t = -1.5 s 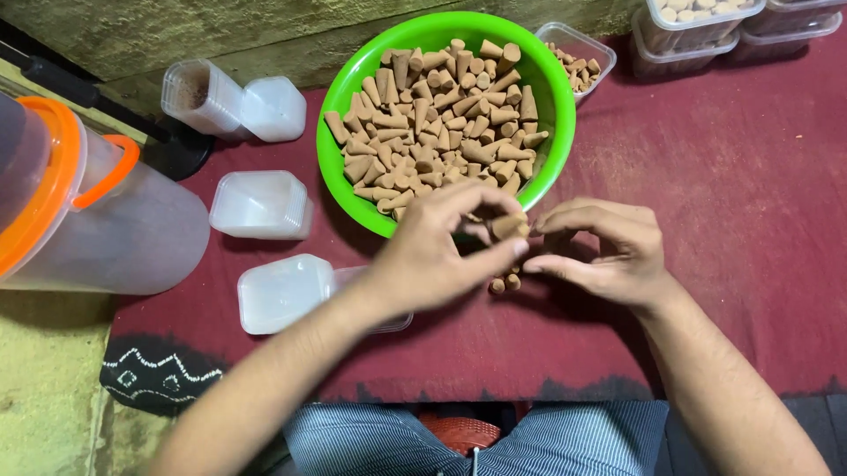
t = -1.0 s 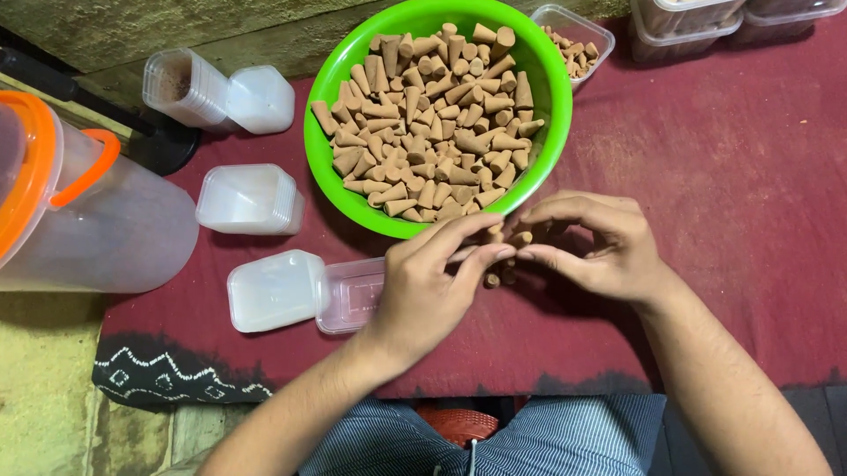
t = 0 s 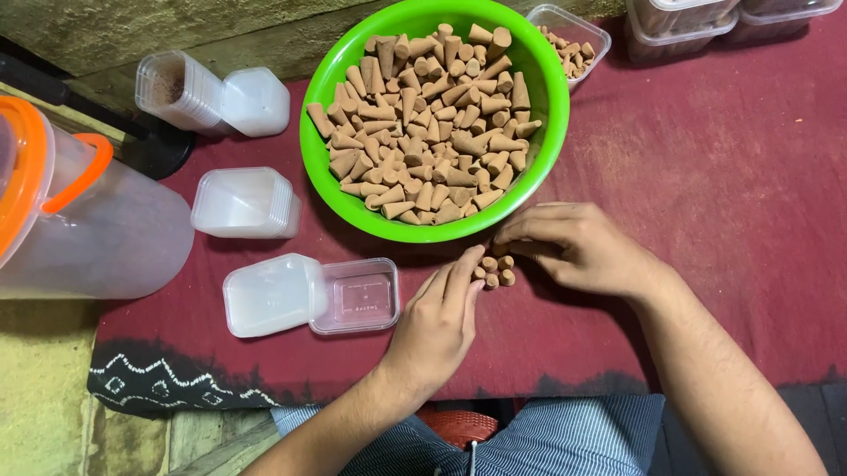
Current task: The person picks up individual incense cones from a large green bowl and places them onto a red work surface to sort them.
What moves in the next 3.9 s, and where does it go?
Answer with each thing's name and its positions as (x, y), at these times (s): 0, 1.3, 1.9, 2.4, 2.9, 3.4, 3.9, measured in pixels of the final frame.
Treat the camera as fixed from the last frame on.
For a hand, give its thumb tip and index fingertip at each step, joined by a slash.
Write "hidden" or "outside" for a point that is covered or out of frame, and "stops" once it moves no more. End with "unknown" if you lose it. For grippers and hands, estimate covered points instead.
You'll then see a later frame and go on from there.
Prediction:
brown incense cone: hidden hidden hidden hidden (533, 243) (527, 265) (528, 264)
left hand: (477, 285)/(479, 247) (425, 110)/(423, 103) (420, 105)/(427, 97) (479, 170)/(479, 172) (461, 135)/(470, 132) (445, 144)/(438, 129) (449, 135)/(453, 119)
right hand: (531, 253)/(498, 241) (546, 231)/(515, 221) (541, 228)/(516, 222) (548, 223)/(549, 201) (532, 250)/(527, 237) (527, 275)/(530, 258) (530, 277)/(525, 239)

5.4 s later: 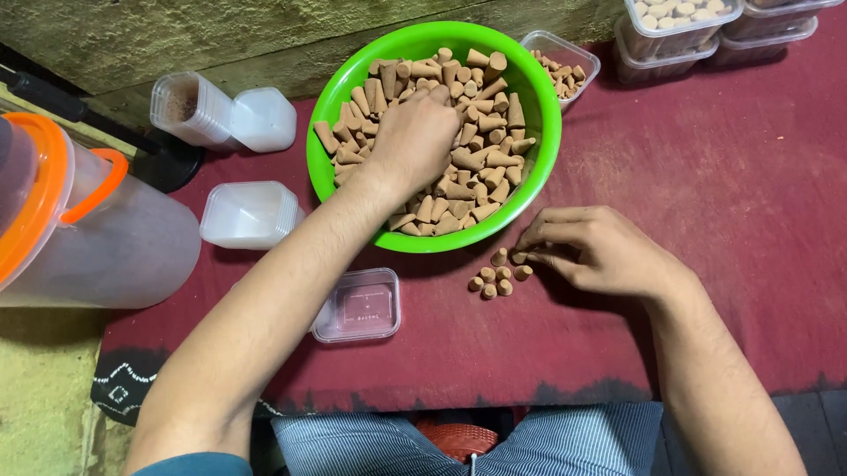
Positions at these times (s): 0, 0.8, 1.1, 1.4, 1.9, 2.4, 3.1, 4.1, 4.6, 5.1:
brown incense cone: hidden hidden hidden (453, 292) (460, 282) (466, 273) stops
brown incense cone: hidden hidden hidden hidden hidden hidden (515, 221) (532, 253) stops
left hand: (454, 145)/(450, 135) (428, 140)/(433, 130) (418, 190)/(411, 184) (420, 308)/(430, 299) (463, 291)/(463, 282) (431, 179)/(436, 161) (500, 228)/(514, 206) (438, 180)/(437, 169) (406, 183)/(415, 180) (462, 193)/(460, 185)
right hand: (529, 254)/(525, 251) (531, 249)/(514, 239) (531, 245)/(512, 227) (532, 249)/(512, 225) (530, 251)/(511, 235) (538, 251)/(517, 231) (528, 247)/(532, 214) (538, 261)/(530, 249) (550, 242)/(532, 233) (546, 227)/(538, 204)

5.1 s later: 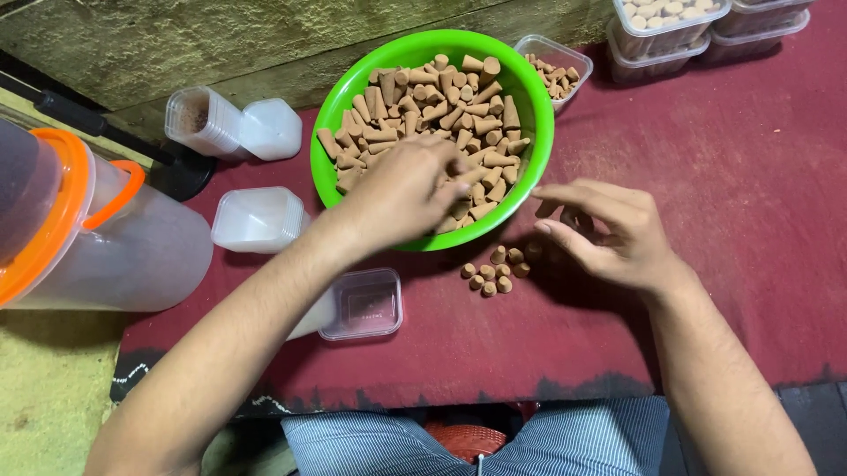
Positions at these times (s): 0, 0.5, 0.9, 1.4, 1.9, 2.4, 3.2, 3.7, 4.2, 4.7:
brown incense cone: hidden (537, 207) (546, 209) (530, 238) stops
left hand: (459, 192)/(458, 185) (519, 212)/(521, 208) (457, 157)/(462, 159) (446, 195)/(489, 186) (465, 190)/(466, 178) (517, 248)/(516, 227) (479, 172)/(523, 148) (487, 174)/(528, 148) (481, 172)/(511, 137) (434, 195)/(440, 170)
right hand: (541, 223)/(533, 201) (544, 205)/(544, 200) (558, 214)/(559, 197) (560, 234)/(532, 228) (548, 222)/(531, 215) (523, 249)/(525, 229) (546, 250)/(551, 242) (554, 250)/(556, 238) (552, 253)/(540, 226) (574, 224)/(552, 207)

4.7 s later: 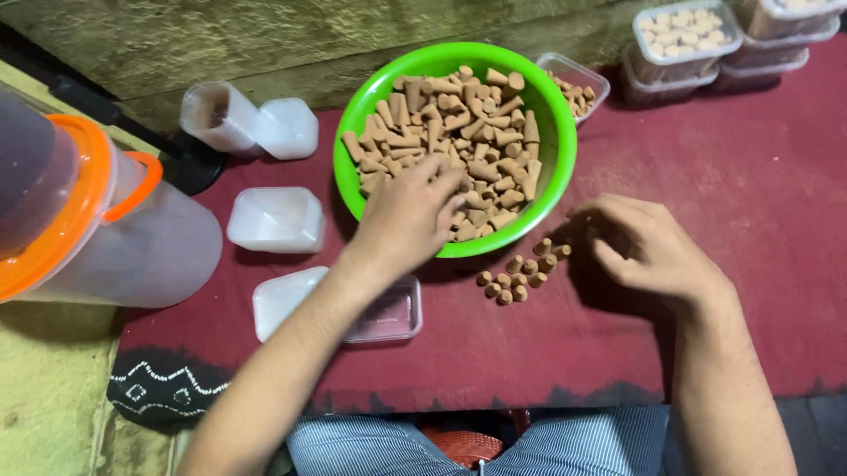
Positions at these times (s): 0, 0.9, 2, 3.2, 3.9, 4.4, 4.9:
brown incense cone: hidden hidden (504, 313) (538, 300) hidden hidden hidden
left hand: (459, 204)/(466, 180) (422, 244)/(403, 223) (502, 322)/(501, 309) (497, 346)/(482, 319) (484, 330)/(481, 322) stops
right hand: (595, 239)/(573, 222) (534, 150)/(543, 172) (563, 286)/(568, 275) (550, 324)/(555, 307) (534, 217)/(532, 193) (534, 170)/(547, 176) (457, 123)/(447, 116)

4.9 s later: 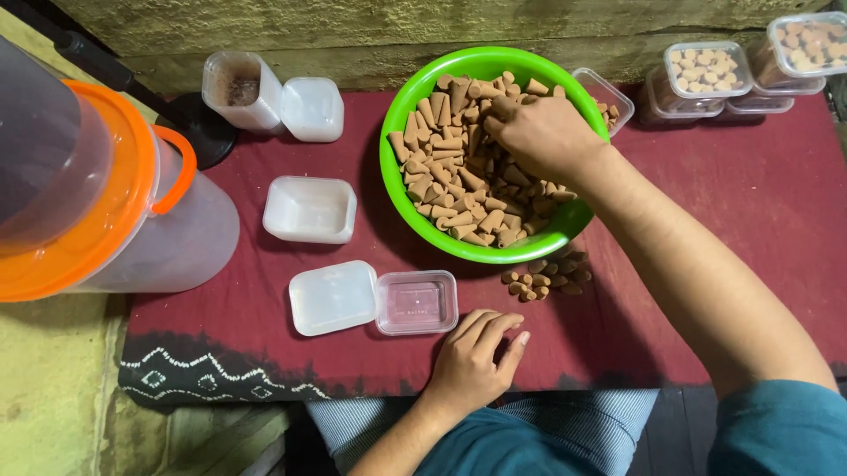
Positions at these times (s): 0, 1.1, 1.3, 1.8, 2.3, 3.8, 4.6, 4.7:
brown incense cone: hidden (581, 311) (613, 309) (608, 262) (600, 263) stops
brown incense cone: hidden (544, 322) (550, 306) (534, 320) (539, 326) (603, 275) stops
brown incense cone: hidden hidden hidden (526, 309) (530, 318) (547, 331) (598, 264) hidden
left hand: (523, 333)/(520, 324) (577, 341)/(554, 275) (578, 328)/(570, 290) (547, 324)/(538, 296) (552, 336)/(540, 313) (555, 341)/(548, 312) (515, 317)/(511, 298) (517, 318)/(512, 299)
right hand: (499, 127)/(488, 118) (580, 327)/(578, 300) (601, 321)/(608, 301) (610, 271)/(617, 259) (576, 351)/(579, 317) (568, 335)/(567, 328) (597, 282)/(596, 272) (587, 258)/(581, 247)

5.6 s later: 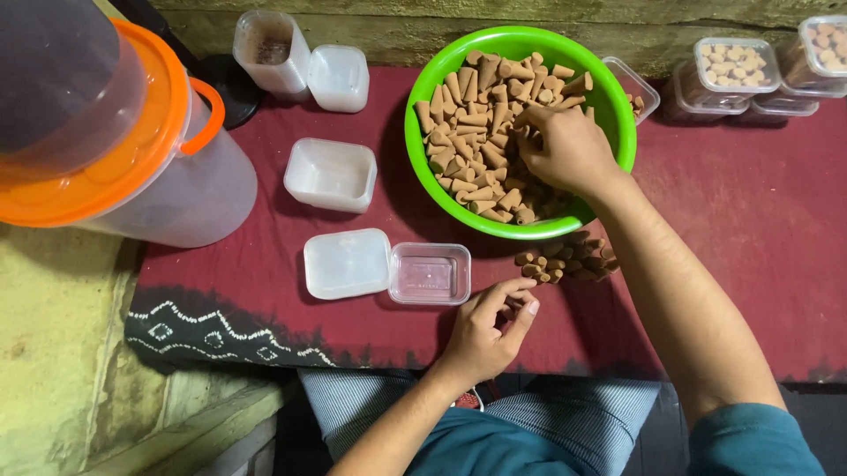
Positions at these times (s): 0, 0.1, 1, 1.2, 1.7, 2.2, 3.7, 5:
brown incense cone: hidden hidden hidden hidden (612, 313) (617, 302) (582, 275) hidden
brown incense cone: hidden hidden (563, 223) (559, 315) (539, 323) (532, 314) (627, 276) (616, 285)
left hand: (533, 304)/(534, 286) (534, 305)/(535, 287) (531, 306)/(530, 285) (545, 321)/(539, 286) (539, 334)/(525, 322) (533, 327)/(519, 317) (550, 315)/(552, 293) (536, 315)/(538, 296)
right hand: (521, 145)/(518, 131) (514, 148)/(514, 127) (547, 226)/(549, 212) (552, 314)/(548, 299) (596, 320)/(608, 291) (610, 305)/(609, 295) (628, 279)/(633, 270) (575, 165)/(541, 155)

